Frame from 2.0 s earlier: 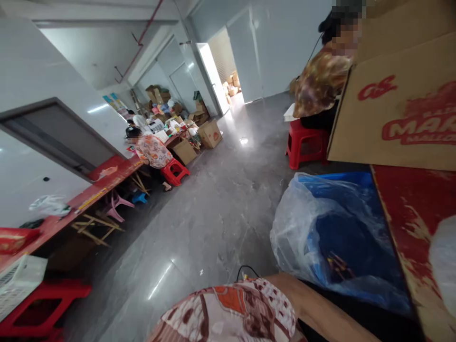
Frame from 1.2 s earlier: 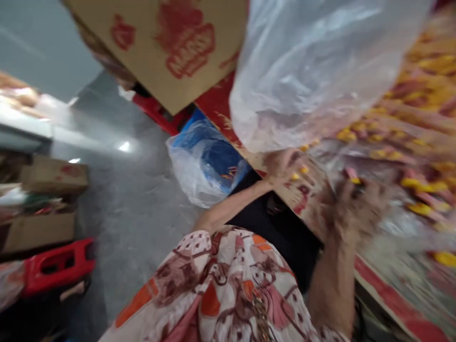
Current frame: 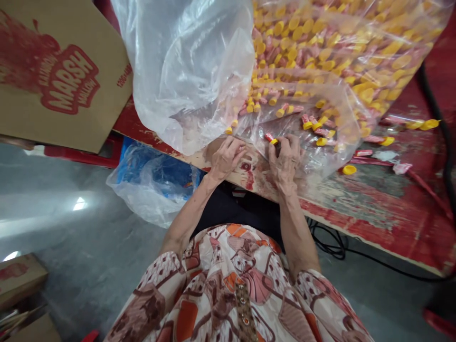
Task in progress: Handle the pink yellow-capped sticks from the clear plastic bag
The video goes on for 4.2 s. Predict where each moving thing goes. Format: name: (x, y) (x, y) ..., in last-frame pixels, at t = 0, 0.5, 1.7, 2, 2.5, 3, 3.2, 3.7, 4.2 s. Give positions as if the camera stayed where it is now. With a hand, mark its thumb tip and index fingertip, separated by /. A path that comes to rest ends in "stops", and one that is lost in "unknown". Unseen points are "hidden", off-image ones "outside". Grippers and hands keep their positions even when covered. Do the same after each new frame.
pink stick with yellow cap: (237, 153) (239, 151) (214, 160) (207, 163) hidden hidden hidden hidden hidden
pink stick with yellow cap: (271, 139) (270, 139) (273, 140) (275, 139) (275, 141) (270, 141) (269, 141) (265, 137) (250, 137)
left hand: (247, 148)/(242, 148) (251, 131)/(242, 134) (246, 148)/(249, 151) (200, 157)/(202, 158) (170, 167)/(173, 167) (199, 125)/(202, 119) (192, 112)/(191, 104) (208, 126)/(200, 114) (230, 130)/(225, 132)
right hand: (272, 146)/(272, 141) (271, 146)/(270, 141) (276, 149)/(277, 144) (278, 149)/(277, 143) (276, 149)/(278, 143) (271, 146)/(272, 145) (270, 145)/(271, 143) (266, 139)/(264, 140) (251, 137)/(248, 141)

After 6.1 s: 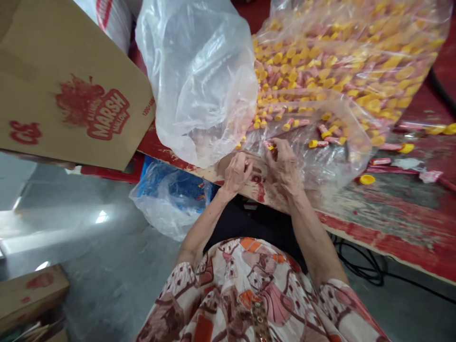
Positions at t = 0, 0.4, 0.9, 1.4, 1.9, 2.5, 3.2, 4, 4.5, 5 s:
pink stick with yellow cap: (269, 145) (264, 148) (262, 146) (264, 147) (255, 152) hidden hidden hidden hidden hidden
pink stick with yellow cap: hidden hidden hidden hidden (245, 163) hidden hidden hidden (234, 160) (223, 169)
pink stick with yellow cap: hidden hidden hidden hidden hidden hidden (280, 152) (271, 147) (261, 151) (258, 156)
left hand: (250, 160)/(247, 163) (232, 160)/(236, 155) (196, 131)/(198, 130) unknown
right hand: (268, 149)/(265, 143) (267, 154)/(261, 148) (265, 151)/(261, 149) (266, 151)/(262, 149) (257, 152)/(257, 148) (278, 146)/(272, 146) (278, 148)/(275, 134) (269, 150)/(272, 134) (262, 156)/(257, 145) (258, 157)/(254, 154)

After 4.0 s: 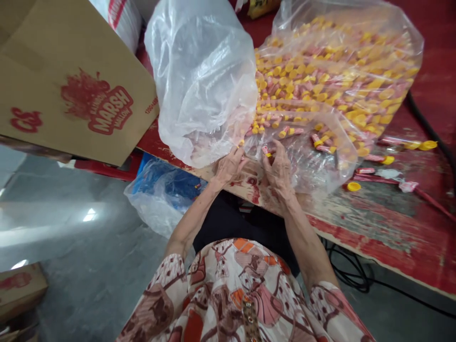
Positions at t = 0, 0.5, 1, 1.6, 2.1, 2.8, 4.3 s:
pink stick with yellow cap: hidden (232, 162) (220, 170) (190, 188) hidden hidden hidden
pink stick with yellow cap: (266, 152) (257, 154) (254, 159) (255, 160) (256, 159) (255, 157) hidden
left hand: (246, 161)/(244, 160) (234, 162)/(234, 162) (221, 167)/(219, 167) (190, 182)/(188, 185) (185, 155)/(184, 151) (216, 154)/(220, 153) (250, 164)/(252, 164)
right hand: (265, 155)/(268, 139) (258, 159)/(254, 149) (255, 160)/(251, 157) (252, 159)/(254, 162) (252, 159)/(253, 161) (252, 157)/(250, 162) (285, 140)/(280, 140)

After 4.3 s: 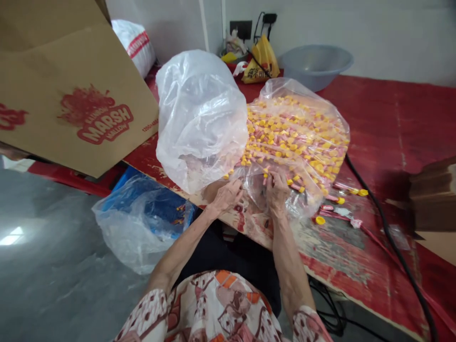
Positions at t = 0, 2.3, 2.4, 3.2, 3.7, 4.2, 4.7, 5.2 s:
pink stick with yellow cap: hidden (233, 194) (230, 193) (228, 198) (227, 202) (232, 199) (213, 199) (195, 199)
pink stick with yellow cap: hidden hidden hidden hidden hidden (258, 174) (259, 189) (243, 188)
left hand: (238, 192)/(240, 192) (240, 177)/(235, 177) (235, 177)/(229, 176) (236, 190)/(237, 188) (236, 191)/(237, 190) (237, 188)/(233, 189) (238, 190)/(239, 189) (224, 189)/(226, 186)
right hand: (268, 175)/(264, 174) (252, 174)/(249, 184) (247, 176)/(243, 183) unknown

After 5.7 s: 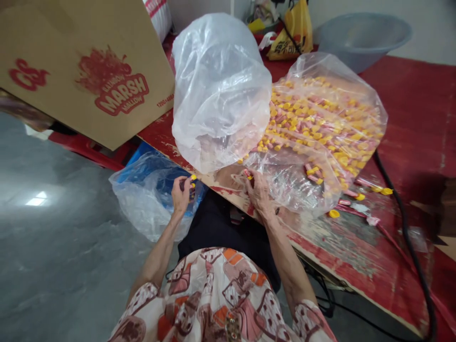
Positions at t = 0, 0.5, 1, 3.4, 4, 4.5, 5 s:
left hand: (187, 178)/(187, 179) (224, 141)/(225, 139) (221, 153)/(217, 142) (248, 179)/(253, 178) (235, 174)/(240, 170) (223, 125)/(220, 129) (220, 139)/(219, 133)
right hand: (246, 177)/(244, 171) (248, 178)/(241, 173) (247, 174)/(243, 174) (270, 164)/(269, 160) (254, 176)/(250, 164) (251, 175)/(246, 165) (251, 173)/(248, 172)

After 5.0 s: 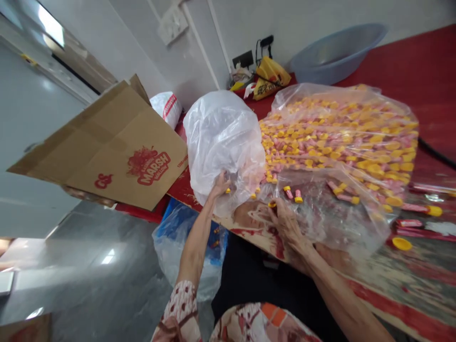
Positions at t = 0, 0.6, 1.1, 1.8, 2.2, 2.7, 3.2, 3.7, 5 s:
pink stick with yellow cap: (227, 191) (258, 217) (249, 220) (257, 222) hidden hidden hidden hidden hidden
left hand: (231, 180)/(229, 175) (260, 200)/(253, 201) (253, 205)/(251, 204) (259, 209)/(260, 208) (267, 209)/(267, 209) (264, 207)/(266, 195) (260, 211)/(264, 200) (259, 211)/(263, 200) (205, 224)/(205, 222)
right hand: (269, 208)/(267, 206) (280, 196)/(286, 204) (269, 205)/(266, 207) (290, 194)/(287, 192) (275, 204)/(271, 202) (274, 206)/(270, 204) (273, 205)/(271, 202) (275, 205)/(273, 199) (275, 205)/(274, 203)

